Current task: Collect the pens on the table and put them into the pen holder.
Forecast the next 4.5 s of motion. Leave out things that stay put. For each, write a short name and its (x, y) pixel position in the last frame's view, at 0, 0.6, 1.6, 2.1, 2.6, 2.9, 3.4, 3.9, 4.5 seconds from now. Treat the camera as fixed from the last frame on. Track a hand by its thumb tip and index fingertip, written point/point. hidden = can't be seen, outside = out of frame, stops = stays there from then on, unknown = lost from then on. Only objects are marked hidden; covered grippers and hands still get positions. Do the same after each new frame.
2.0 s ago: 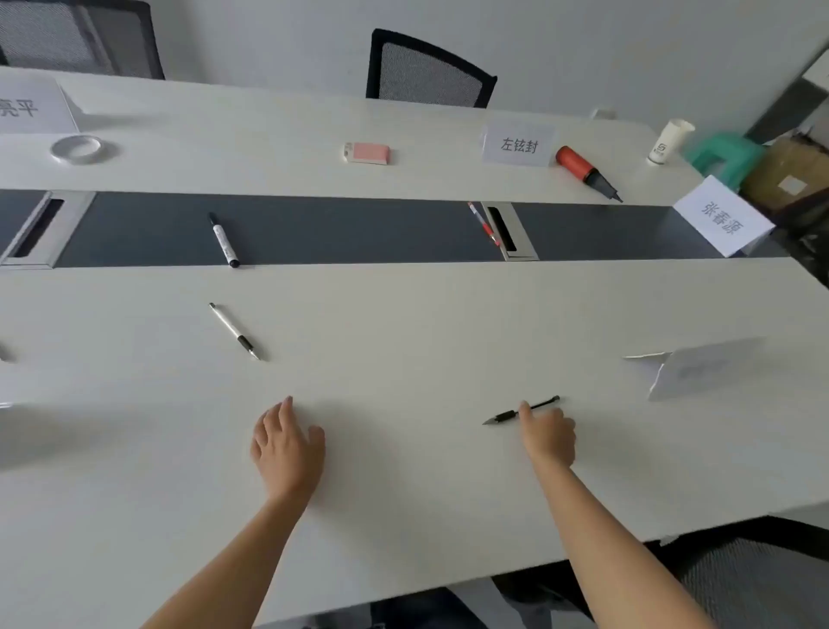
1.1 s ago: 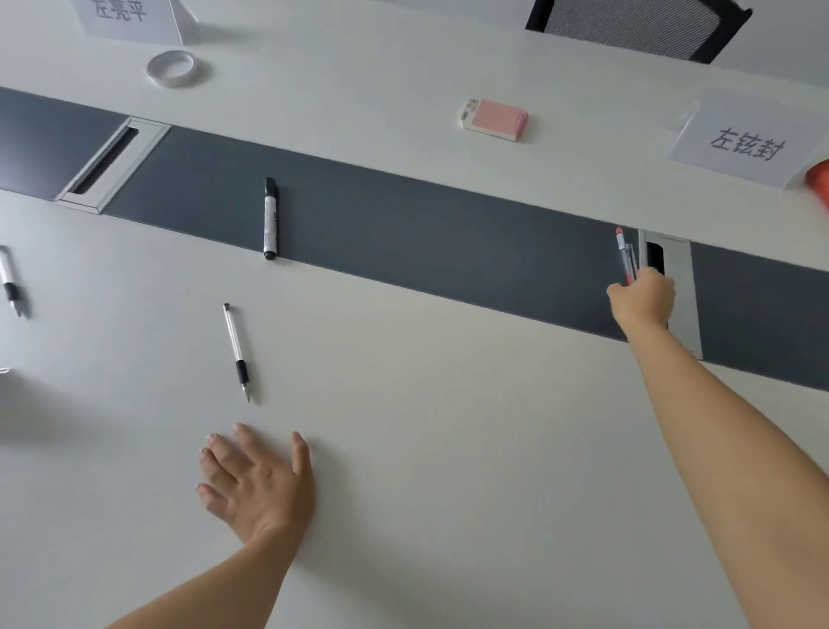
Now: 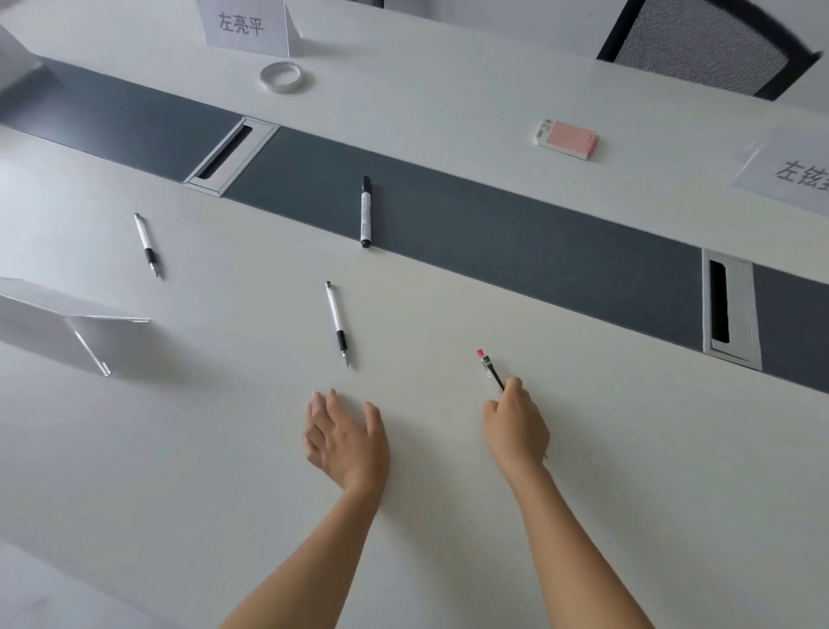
black pen: (503, 386) (482, 441) (347, 399) (342, 355) (356, 344) (349, 350) (373, 505) outside outside
red pen: (492, 371) (473, 428) (336, 389) (337, 339) (349, 324) (343, 334) (365, 489) outside outside
white pen with black grip: (337, 323) (322, 308) (75, 310) (83, 202) (158, 223) (155, 202) (271, 334) (263, 545) outside
white pen with black grip: (148, 245) (148, 245) (148, 245) (148, 245) (147, 223) (168, 206) (279, 333) (269, 551) outside
left hand: (361, 404)/(324, 390) (327, 334)/(321, 326) (74, 345)/(78, 314) (103, 223)/(84, 229) (146, 252)/(140, 244) (150, 224)/(150, 237) (251, 345)/(268, 345) (238, 557)/(249, 576) outside
right hand: (503, 399)/(505, 398) (471, 497)/(484, 467) (354, 477)/(352, 429) (351, 382)/(358, 367) (362, 369)/(367, 352) (355, 376)/(363, 361) (356, 514)/(361, 502) outside outside

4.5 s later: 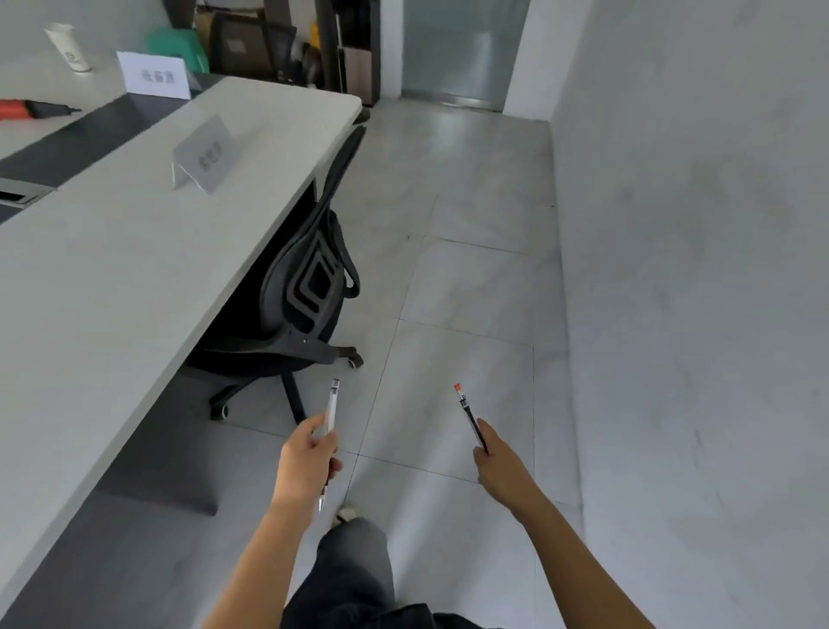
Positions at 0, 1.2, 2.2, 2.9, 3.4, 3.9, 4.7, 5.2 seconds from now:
black pen: (478, 432) (640, 260) (557, 144) (517, 94) (481, 83) (438, 61) (381, 34) (327, 19)
red pen: (470, 416) (635, 251) (551, 138) (511, 92) (476, 83) (433, 61) (376, 34) (323, 19)
white pen with black grip: (329, 418) (542, 222) (480, 133) (475, 93) (438, 84) (396, 56) (356, 32) (288, 12)
white pen with black grip: (333, 418) (542, 229) (481, 139) (476, 98) (439, 89) (398, 60) (357, 35) (289, 14)
left hand: (332, 434)/(334, 419) (545, 231)/(543, 228) (484, 140)/(483, 139) (479, 99)/(477, 95) (442, 88)/(440, 88) (400, 59)/(398, 59) (358, 32)/(358, 34) (290, 12)/(291, 16)
right hand: (478, 444)/(473, 413) (641, 266)/(629, 266) (557, 152)/(556, 146) (517, 97)/(516, 98) (482, 86)/(481, 88) (437, 63)/(437, 67) (381, 36)/(383, 39) (326, 21)/(329, 25)

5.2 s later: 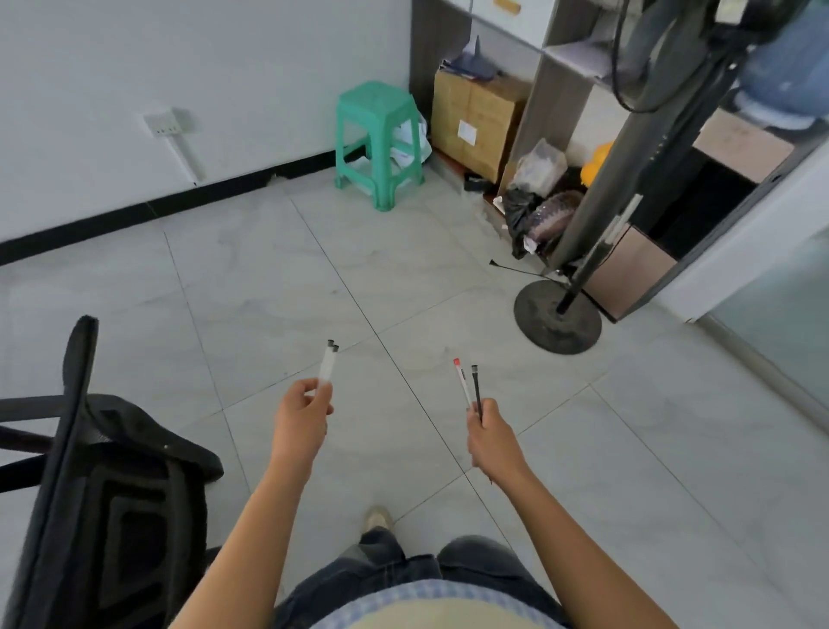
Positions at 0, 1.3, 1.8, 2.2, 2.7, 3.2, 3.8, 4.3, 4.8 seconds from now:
black pen: (478, 396) (426, 136) (435, 105) (467, 59) outside outside outside outside outside
red pen: (465, 388) (417, 131) (428, 102) (460, 54) outside outside outside outside outside
white pen with black grip: (324, 368) (344, 112) (364, 79) (404, 29) outside outside outside outside outside
white pen with black grip: (329, 372) (345, 118) (366, 85) (404, 35) outside outside outside outside outside
left hand: (325, 378)/(329, 380) (344, 111)/(346, 120) (363, 77)/(366, 83) (404, 28)/(405, 36) outside outside outside outside outside
right hand: (468, 403)/(468, 418) (419, 129)/(419, 134) (429, 100)/(428, 102) (462, 52)/(462, 57) outside outside outside outside outside

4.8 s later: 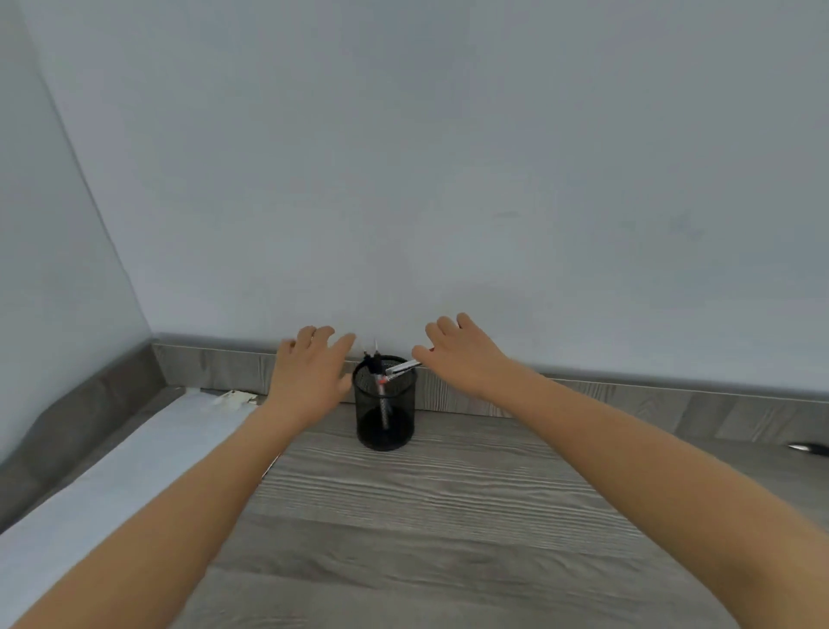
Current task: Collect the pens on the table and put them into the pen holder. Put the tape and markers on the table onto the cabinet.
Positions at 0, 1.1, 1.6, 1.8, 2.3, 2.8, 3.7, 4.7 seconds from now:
black pen: (405, 366) (394, 392) (394, 392) hidden hidden hidden hidden hidden
red pen: (402, 372) (387, 386) (387, 386) hidden hidden hidden hidden hidden
left hand: (350, 386)/(347, 343) (383, 534)/(383, 508) outside outside unknown
right hand: (485, 388)/(456, 371) outside/(519, 587) outside unknown

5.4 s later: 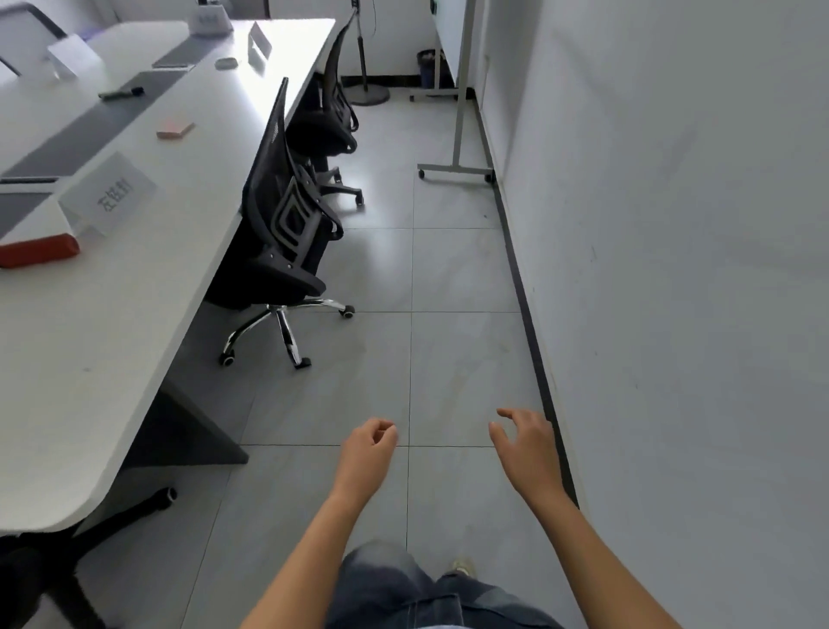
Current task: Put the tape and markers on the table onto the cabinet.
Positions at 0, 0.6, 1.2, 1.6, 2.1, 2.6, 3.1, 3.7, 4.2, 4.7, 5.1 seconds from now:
white tape roll: (227, 62) (227, 62) (227, 62) (227, 62) (227, 62) (227, 62) (227, 62) (227, 62) (227, 62) (207, 62) (206, 66)
left hand: (393, 428)/(404, 434) (338, 294)/(346, 301) (386, 189)/(392, 188) (419, 160)/(425, 159) (363, 127)/(368, 126) (328, 110)/(334, 113) (292, 79)/(295, 81) (236, 87)/(231, 93) (233, 89)/(234, 102) (178, 77)/(174, 83) (129, 85)/(120, 92)
right hand: (492, 419)/(496, 406) (445, 263)/(445, 261) (449, 182)/(448, 183) (447, 152)/(444, 155) (413, 112)/(412, 116) (370, 101)/(369, 106) (320, 65)/(317, 70) (261, 62)/(257, 65) (234, 63)/(225, 55) (215, 67)/(211, 68) (220, 75)/(211, 67)

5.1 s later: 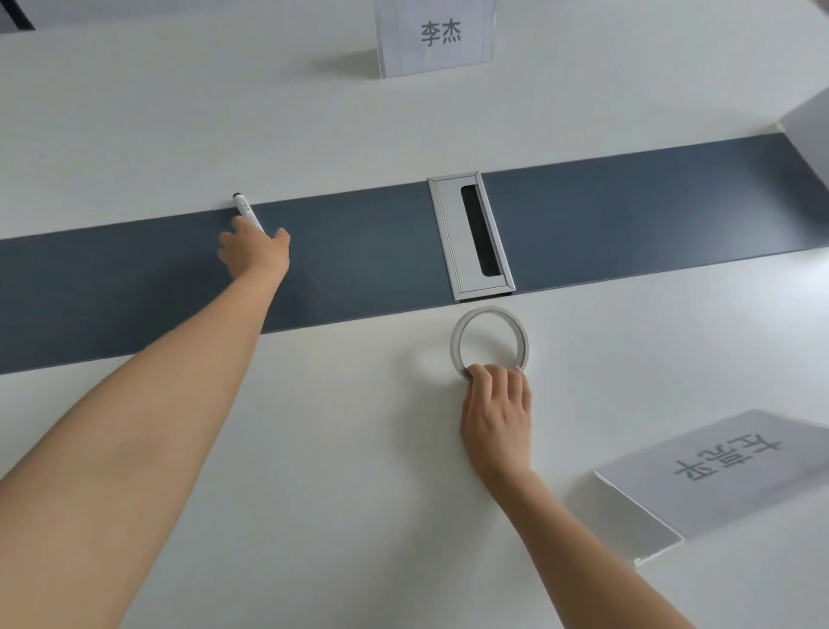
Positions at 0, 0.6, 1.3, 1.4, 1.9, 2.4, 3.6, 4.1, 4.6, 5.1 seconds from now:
white marker with black cap: (251, 220) (175, 469) outside outside hidden hidden hidden hidden hidden hidden
white tape roll: (490, 345) (473, 349) outside outside outside hidden hidden hidden hidden hidden
left hand: (277, 234)/(246, 231) (196, 527)/(189, 522) outside outside unknown
right hand: (483, 393)/(477, 371) (475, 393)/(467, 380) outside outside outside outside unknown

